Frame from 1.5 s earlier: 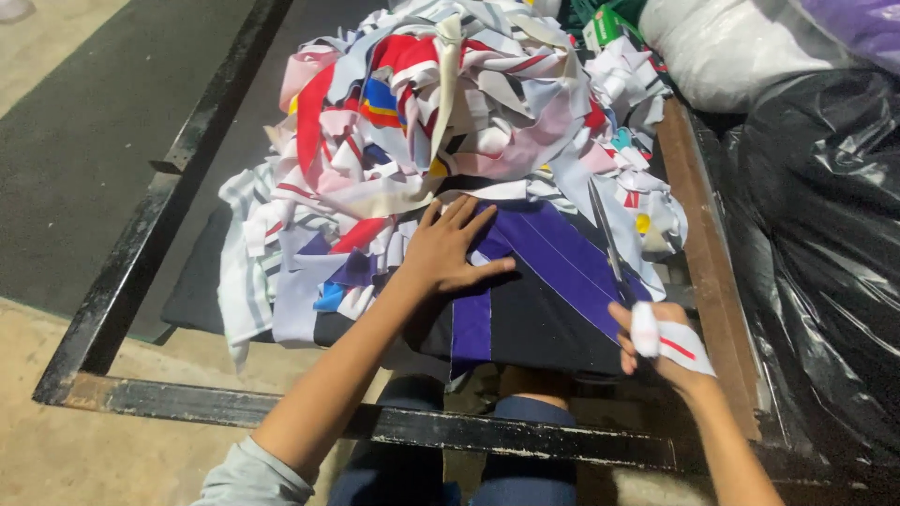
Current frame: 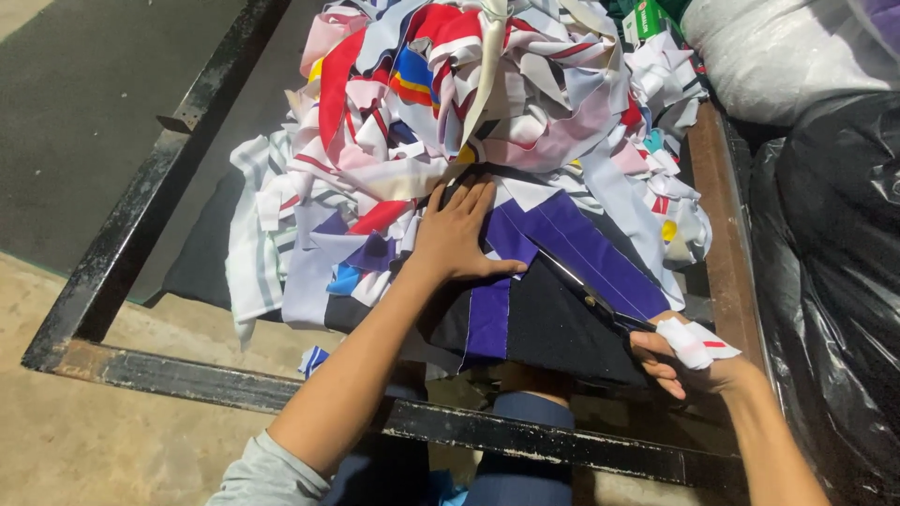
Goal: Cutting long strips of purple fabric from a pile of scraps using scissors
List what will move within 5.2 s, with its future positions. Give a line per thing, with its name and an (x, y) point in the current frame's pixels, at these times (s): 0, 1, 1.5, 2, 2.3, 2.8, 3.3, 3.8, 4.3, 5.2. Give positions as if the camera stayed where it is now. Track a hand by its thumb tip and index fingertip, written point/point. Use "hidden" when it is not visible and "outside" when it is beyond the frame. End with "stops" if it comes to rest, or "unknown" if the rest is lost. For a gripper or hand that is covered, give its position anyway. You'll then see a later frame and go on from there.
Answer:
large black scissors: (592, 301) (577, 292) (569, 284) (561, 276) (555, 270) (551, 267) (546, 264) (545, 263) (538, 253) (527, 240)
left hand: (525, 270)/(496, 180) (526, 275)/(491, 187) (525, 276)/(491, 187) (524, 275)/(491, 185) (525, 275)/(490, 184) (519, 279)/(489, 171) (520, 280)/(489, 169) (507, 284)/(480, 203) (497, 284)/(481, 218) (498, 286)/(482, 219)
right hand: (630, 339)/(645, 345) (603, 328)/(629, 358) (593, 320)/(614, 350) (583, 314)/(594, 342) (576, 301)/(593, 337) (566, 305)/(589, 332) (559, 299)/(586, 328) (561, 291)/(577, 322) (558, 282)/(564, 304) (543, 265)/(555, 292)

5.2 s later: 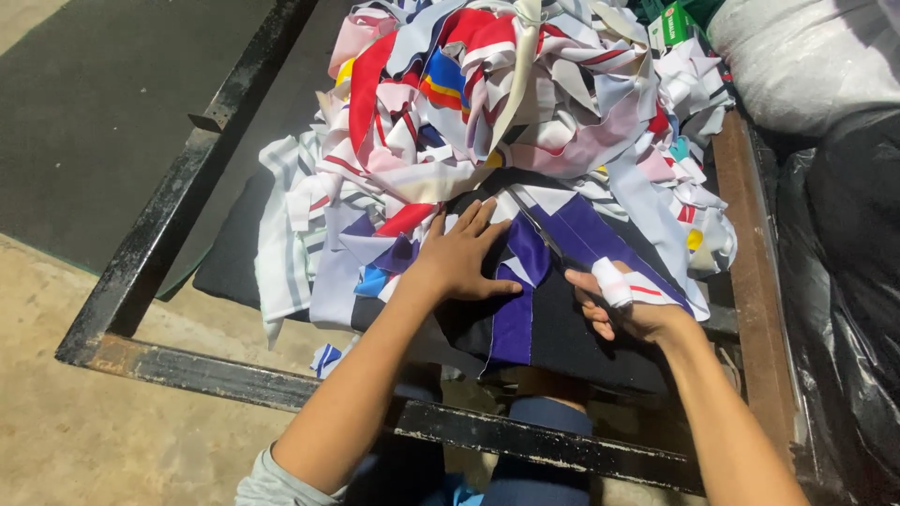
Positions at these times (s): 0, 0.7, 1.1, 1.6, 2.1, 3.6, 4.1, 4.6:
large black scissors: (551, 246) (547, 245) (593, 246) (608, 237) (687, 220) (649, 229) (671, 228) (678, 231)
narrow purple fabric strip: (516, 294) (516, 291) (502, 283) (448, 148) (435, 129) stops
wide purple fabric strip with white end: (598, 242) (598, 242) (598, 242) (598, 242) (618, 247) (584, 171) (563, 146) (548, 140)
left hand: (523, 291)/(507, 223) (530, 321)/(508, 225) (494, 240)/(498, 227) outside (615, 292)/(611, 253) (586, 37)/outside (610, 239)/(583, 194) (576, 187)/(520, 179)
right hand: (568, 271)/(579, 299) (554, 267)/(578, 298) (632, 277)/(628, 313) (612, 265)/(610, 298) (647, 249)/(638, 280) (610, 258)/(610, 289) (625, 246)/(621, 284) (635, 239)/(631, 278)

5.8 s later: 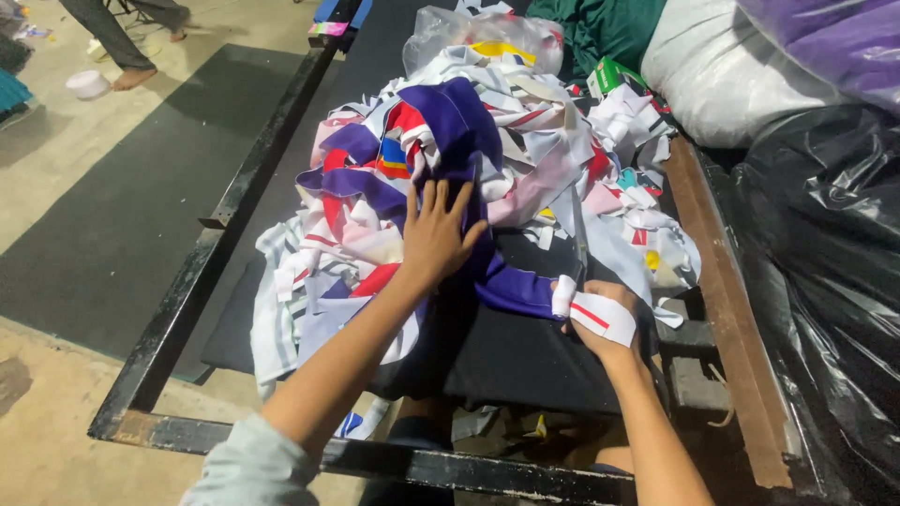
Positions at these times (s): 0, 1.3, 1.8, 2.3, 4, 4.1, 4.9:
large black scissors: (581, 256) (621, 255) (591, 368) (560, 422) (520, 477) (518, 471) (523, 464)
wide purple fabric strip with white end: (468, 204) (496, 199) (490, 225) (485, 235) stops
left hand: (484, 224)/(468, 186) (549, 271)/(522, 239) (497, 406)/(503, 344) (464, 384)/(470, 380) stops
right hand: (578, 299)/(575, 314) (589, 283)/(585, 298) (598, 383)/(590, 409) (591, 461)/(572, 491) outside outside outside

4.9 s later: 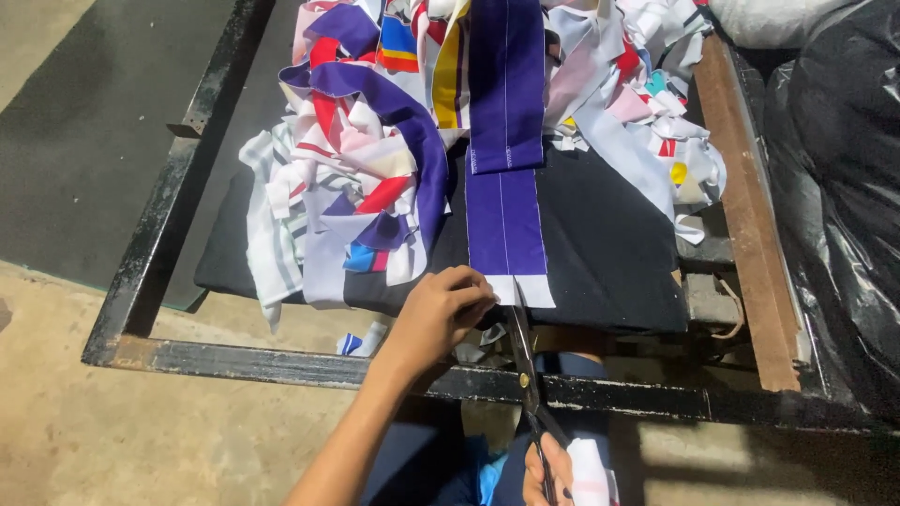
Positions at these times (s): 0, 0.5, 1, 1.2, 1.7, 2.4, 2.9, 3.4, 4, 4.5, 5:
large black scissors: (526, 379) (523, 373) (525, 367) (525, 363) (524, 359) (522, 351) (521, 345) (520, 339) (519, 332) (518, 321) (519, 316)
right hand: (552, 438)/(535, 471) (538, 452)/(534, 471) (541, 424)/(530, 459) (538, 418)/(530, 457) (533, 410)/(528, 450) (530, 402)/(520, 445) (525, 388)/(520, 436) (519, 382)/(521, 430) (519, 371)/(524, 423) (521, 356)/(525, 405) (516, 351)/(523, 400)

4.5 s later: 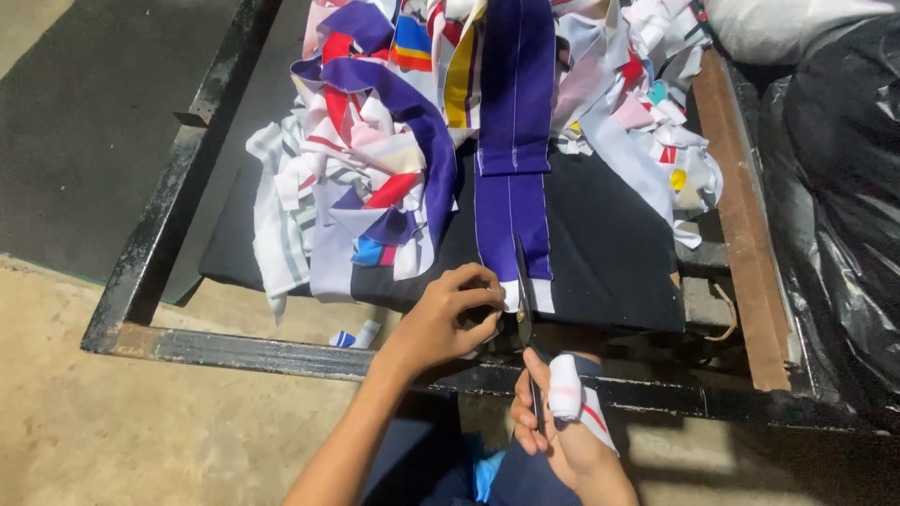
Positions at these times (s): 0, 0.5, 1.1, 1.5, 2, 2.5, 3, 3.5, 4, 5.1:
large black scissors: (525, 319) (525, 315) (527, 302) (525, 297) (522, 288) (521, 286) (522, 289) (520, 288) (519, 286) (519, 274)
left hand: (498, 314)/(503, 309) (498, 316)/(504, 311) (499, 323)/(505, 315) (496, 325)/(503, 319) (483, 257)/(476, 252) (491, 260)/(495, 252) (493, 260)/(496, 250) (492, 265)/(498, 253) stops
right hand: (527, 354)/(530, 401) (522, 349)/(528, 397) (521, 332)/(527, 381) (515, 323)/(528, 372) (520, 322)/(525, 362) (514, 321)/(523, 363) (512, 319)/(528, 368) (506, 316)/(524, 369) (504, 314)/(520, 362) (507, 298)/(525, 343)

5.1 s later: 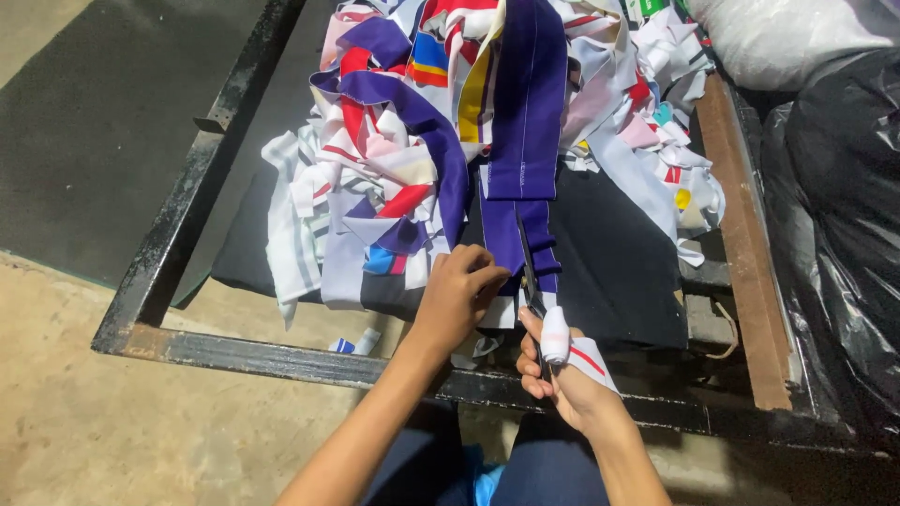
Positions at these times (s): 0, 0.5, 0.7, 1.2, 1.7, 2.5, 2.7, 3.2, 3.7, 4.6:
large black scissors: (530, 285) (531, 285) (554, 351) (708, 379) (590, 188) (612, 330) (618, 360) (601, 342) (595, 329) (595, 325)
wide purple fabric strip with white end: (522, 174) (521, 172) (523, 172) (530, 175) (516, 150) (513, 177) stops
left hand: (498, 280)/(507, 271) (475, 272)/(479, 256) (490, 297)/(510, 257) (612, 360)/(646, 330) (510, 173)/(507, 150) (538, 291)/(538, 257) (545, 278)/(551, 259) (536, 269)/(536, 268) (540, 281)/(549, 274) (539, 284)/(550, 274)
right hand: (518, 309)/(535, 353) (531, 317)/(538, 356) (584, 399)/(580, 449) (725, 439)/(701, 484) (566, 232)/(566, 267) (642, 374)/(640, 420) (656, 394)/(654, 455) (625, 389)/(630, 433) (612, 366)/(623, 419) (615, 366)/(638, 412)

